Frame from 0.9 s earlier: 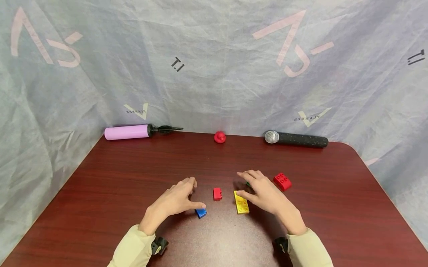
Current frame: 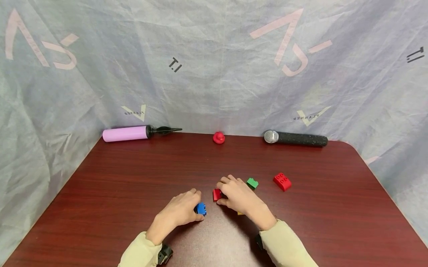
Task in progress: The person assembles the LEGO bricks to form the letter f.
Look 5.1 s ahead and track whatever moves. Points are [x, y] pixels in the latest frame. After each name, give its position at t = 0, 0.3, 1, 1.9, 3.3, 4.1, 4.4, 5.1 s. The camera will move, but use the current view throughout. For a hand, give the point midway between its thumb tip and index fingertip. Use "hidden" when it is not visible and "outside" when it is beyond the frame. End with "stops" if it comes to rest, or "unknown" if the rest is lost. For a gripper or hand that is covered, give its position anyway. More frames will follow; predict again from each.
small blue brick: [201, 209] [203, 201] [213, 199] [219, 204] [223, 206] [216, 200] [215, 199] [218, 206]
small red brick: [217, 195] [219, 194] [224, 198] [229, 203] [231, 207] [226, 200] stops
flat yellow brick: [240, 214] [240, 214] [240, 214] [240, 214] [240, 214] [240, 214] [240, 214] [235, 198]
left hand: [203, 214] [205, 205] [216, 202] [227, 208] [232, 210] [228, 202] stops
right hand: [219, 198] [221, 197] [226, 201] [230, 208] [230, 212] [241, 194] [243, 199] [245, 208]

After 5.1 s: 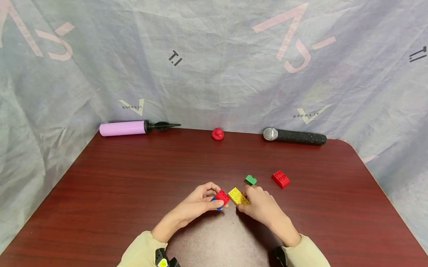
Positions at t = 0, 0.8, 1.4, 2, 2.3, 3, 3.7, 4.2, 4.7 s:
small red brick: [222, 197] [223, 194] [221, 199] [221, 201] [221, 201] [225, 200] [225, 208] [227, 211] [228, 211]
flat yellow brick: [238, 197] [234, 185] [227, 191] [225, 193] [225, 194] [229, 193] [229, 201] stops
left hand: [226, 199] [226, 192] [226, 192] [227, 194] [227, 195] [232, 199] [233, 206] [235, 209] [235, 209]
right hand: [244, 205] [239, 189] [232, 195] [230, 196] [230, 197] [233, 196] [251, 176] [254, 179] [253, 184]

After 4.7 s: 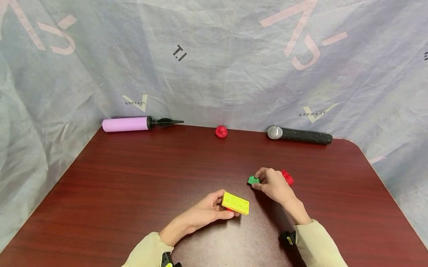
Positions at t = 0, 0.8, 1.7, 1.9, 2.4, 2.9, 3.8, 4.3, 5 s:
small green brick: [253, 181] [245, 186] [239, 194] [238, 195] [238, 196] [239, 198] [239, 195] stops
right hand: [257, 183] [245, 190] [238, 201] [238, 202] [238, 203] [238, 206] [237, 201] [260, 172] [287, 178]

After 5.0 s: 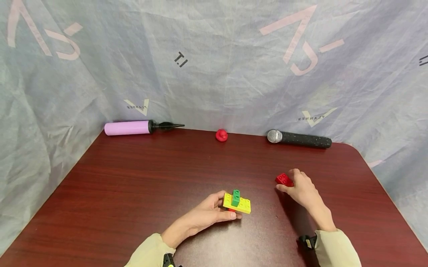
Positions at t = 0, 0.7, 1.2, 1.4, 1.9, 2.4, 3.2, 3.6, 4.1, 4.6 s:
small red brick: [232, 210] [234, 212] [235, 213] [234, 213] [234, 214] [233, 214] [233, 216] [233, 218] [236, 219] [233, 216]
flat yellow brick: [237, 204] [238, 206] [239, 208] stops
small green brick: [236, 197] [238, 200] [239, 200] [238, 202] [238, 205] [237, 206] [237, 207] [238, 209] [239, 210] [237, 206]
large curved red brick: [284, 180] [272, 183] [251, 184] [247, 190] [245, 195] [244, 197] [244, 198] [246, 201] [246, 201] [244, 197]
left hand: [240, 208] [242, 210] [243, 211] [242, 211] [242, 211] [241, 213] [241, 215] [242, 216] [244, 217] [242, 214]
right hand: [286, 181] [274, 184] [255, 186] [249, 190] [245, 195] [244, 197] [245, 199] [246, 204] [247, 203] [244, 197]

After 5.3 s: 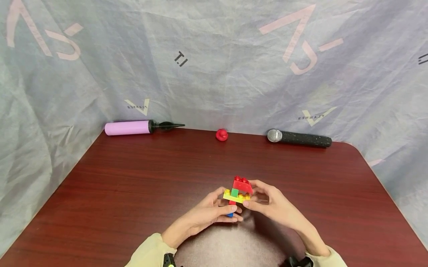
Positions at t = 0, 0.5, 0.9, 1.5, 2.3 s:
right hand: [246, 194] [248, 194] [246, 194] [244, 197] [242, 204]

